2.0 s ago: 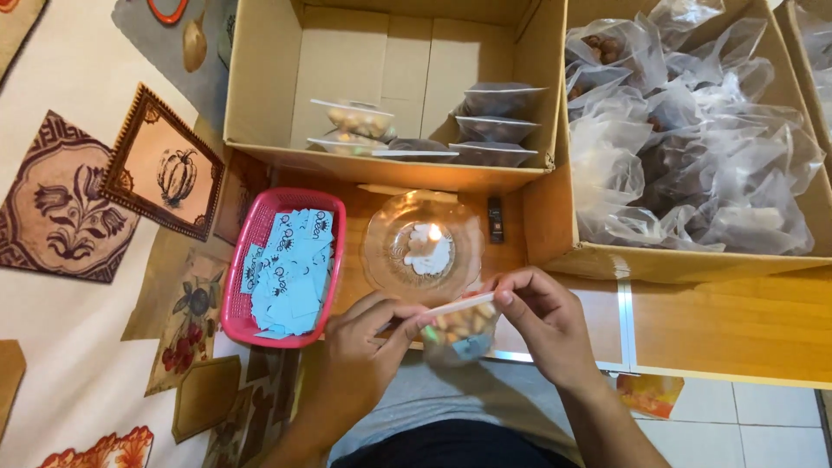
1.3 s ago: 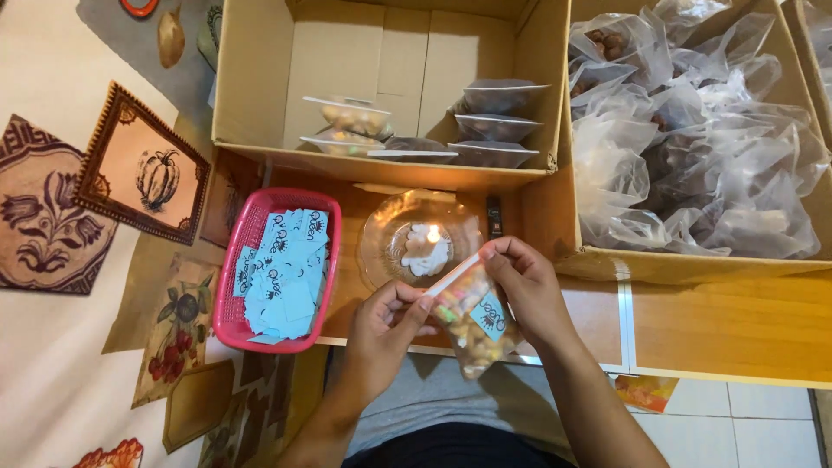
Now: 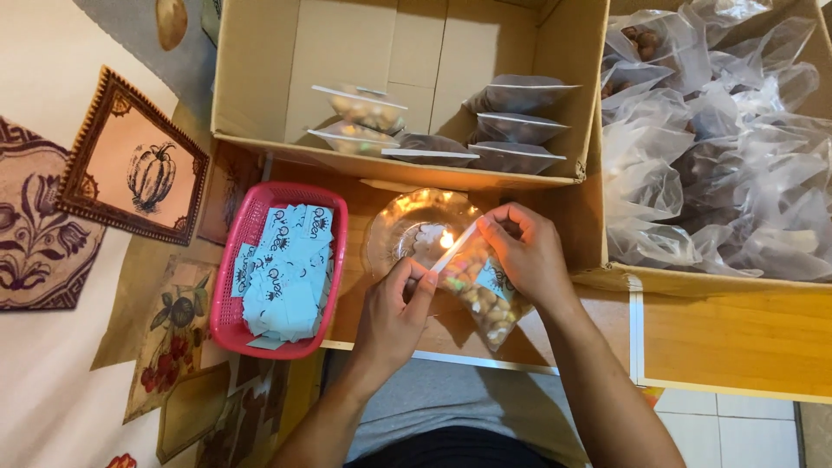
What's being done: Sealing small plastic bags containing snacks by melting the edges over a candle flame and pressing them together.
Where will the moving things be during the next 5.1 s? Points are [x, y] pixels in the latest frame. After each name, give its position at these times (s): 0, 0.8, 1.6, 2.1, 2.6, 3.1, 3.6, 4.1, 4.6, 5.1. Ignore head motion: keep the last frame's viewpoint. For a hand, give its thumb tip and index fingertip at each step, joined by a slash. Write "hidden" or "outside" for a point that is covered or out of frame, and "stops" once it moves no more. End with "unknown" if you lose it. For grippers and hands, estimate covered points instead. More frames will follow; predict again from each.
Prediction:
clear snack bag with blue label: [482, 287] [466, 292] [460, 303] [483, 281] [477, 281] [465, 291] [455, 302] [451, 307] [458, 333] [483, 370]
left hand: [429, 274]/[431, 295] [413, 282]/[415, 306] [412, 300]/[405, 320] [434, 268]/[433, 290] [429, 266]/[427, 286] [412, 278]/[413, 299] [402, 295]/[407, 316] [400, 306]/[399, 323] [412, 334]/[408, 342] [454, 371]/[456, 355]
right hand: [483, 222]/[479, 227] [467, 230]/[464, 232] [470, 245]/[463, 257] [496, 220]/[488, 224] [488, 218]/[483, 222] [471, 228]/[468, 229] [465, 238]/[459, 241] [456, 246]/[458, 256] [462, 271]/[463, 286] [520, 337]/[515, 334]

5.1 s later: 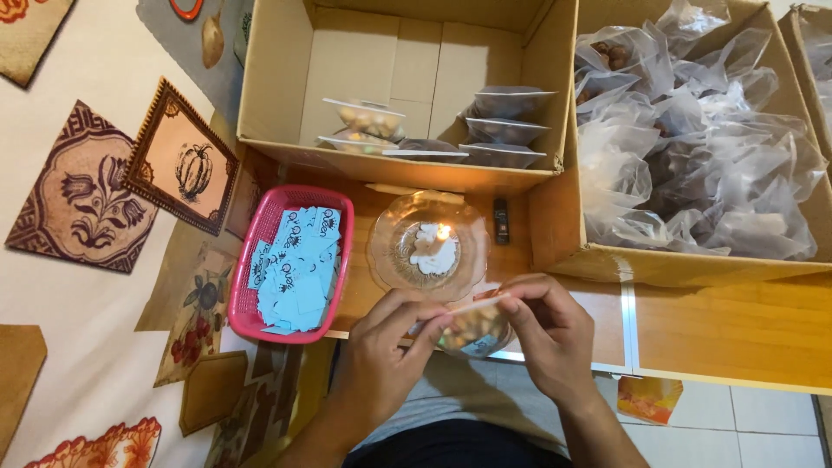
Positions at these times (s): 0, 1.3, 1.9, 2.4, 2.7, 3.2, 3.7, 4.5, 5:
clear snack bag with blue label: [473, 328] [500, 332] [491, 330] [466, 317] [454, 304] [434, 289] [431, 280] [443, 280] [454, 288]
left hand: [447, 325]/[448, 312] [487, 324]/[473, 332] [478, 325]/[458, 324] [461, 323]/[446, 278] [434, 273]/[432, 273] [414, 239]/[418, 245] [413, 226]/[418, 235] [425, 225]/[424, 237] [437, 233]/[433, 246]
right hand: [506, 300]/[503, 300] [524, 334]/[523, 326] [554, 320]/[524, 322] [486, 308]/[477, 298] [468, 281]/[463, 277] [458, 255]/[451, 255] [456, 247]/[451, 253] [464, 244]/[460, 250] [477, 250]/[474, 257]

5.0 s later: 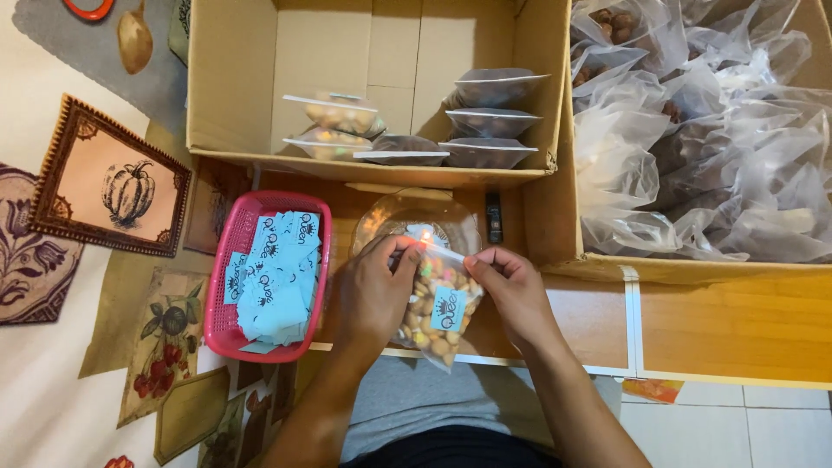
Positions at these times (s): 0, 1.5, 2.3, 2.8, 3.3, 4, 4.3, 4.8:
clear snack bag with blue label: [438, 304] [443, 318] [452, 381] [452, 389] [456, 394] [434, 381] [435, 377] [436, 386]
left hand: [416, 246]/[414, 259] [417, 270]/[410, 281] [458, 372]/[455, 360] [455, 379]/[436, 370] [447, 377]/[452, 378] [390, 345]/[412, 348] [423, 355]/[425, 350] [430, 367]/[433, 379]
right hand: [463, 260]/[461, 267] [467, 278]/[463, 285] [478, 371]/[474, 363] [485, 380]/[476, 377] [492, 382]/[480, 374] [474, 366]/[464, 359] [473, 364]/[464, 355] [443, 372]/[437, 363]

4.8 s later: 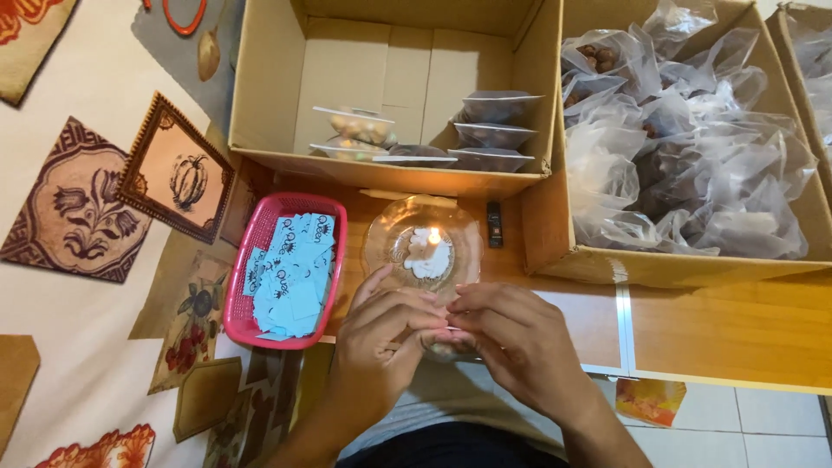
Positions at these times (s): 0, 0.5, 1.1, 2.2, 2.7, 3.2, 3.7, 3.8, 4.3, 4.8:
clear snack bag with blue label: [450, 342] [449, 334] [430, 307] [401, 276] [412, 278] [424, 280] [435, 284] [437, 284] [444, 290] [446, 314]
left hand: [445, 326]/[448, 334] [416, 308]/[417, 308] [401, 265]/[407, 264] [372, 223]/[378, 228] [382, 223]/[386, 229] [396, 226]/[402, 231] [410, 231]/[416, 236] [412, 231]/[416, 235] [425, 234]/[426, 239] [414, 271]/[416, 276]
right hand: [455, 331]/[450, 324] [492, 315]/[486, 314] [460, 261]/[457, 272] [444, 244]/[442, 251] [456, 249]/[451, 250] [469, 253]/[465, 255] [482, 258]/[478, 260] [484, 259]/[479, 261] [493, 267]/[490, 270] [494, 291]/[494, 297]

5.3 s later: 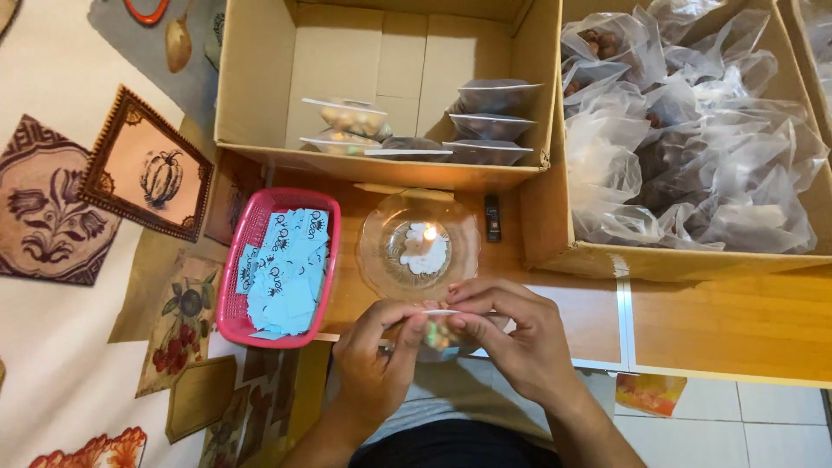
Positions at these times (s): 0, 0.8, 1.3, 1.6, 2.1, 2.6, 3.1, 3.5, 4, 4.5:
clear snack bag with blue label: [439, 335] [448, 341] [438, 326] [436, 314] [416, 289] [427, 285] [440, 291] [424, 282] [423, 283] [441, 293]
left hand: [421, 319]/[423, 313] [426, 319]/[430, 317] [403, 292]/[409, 301] [411, 279]/[420, 287] [409, 276]/[395, 232] [422, 266]/[412, 233] [437, 273]/[427, 240] [420, 263]/[409, 230] [419, 261]/[405, 227] [437, 270]/[423, 238]
right hand: [453, 319]/[448, 316] [473, 324]/[470, 324] [484, 306]/[473, 309] [461, 305]/[455, 297] [443, 260]/[444, 271] [455, 255]/[455, 265] [467, 262]/[468, 272] [452, 251]/[452, 262] [449, 251]/[444, 257] [466, 261]/[461, 267]

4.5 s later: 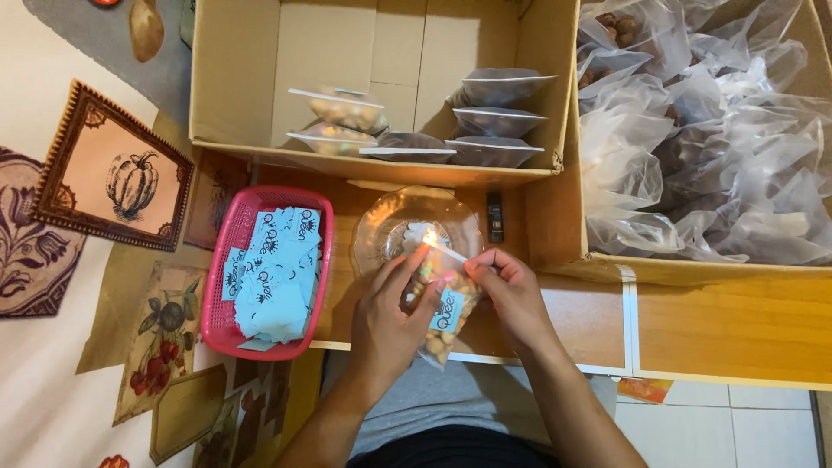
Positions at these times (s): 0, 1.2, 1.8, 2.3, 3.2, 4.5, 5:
clear snack bag with blue label: [443, 303] [439, 357] [464, 386] [451, 378] [463, 371] [457, 335] [458, 300]
left hand: [441, 282]/[424, 245] [422, 326]/[416, 332] [454, 374]/[463, 370] [430, 367]/[439, 357] [454, 359]/[434, 283] [422, 322]/[439, 313] [415, 287]/[410, 303]
right hand: [470, 267]/[464, 273] [471, 334]/[468, 336] [465, 378]/[462, 367] [472, 368]/[472, 358] [502, 358]/[493, 354] [488, 279]/[484, 285] [468, 243]/[462, 249]

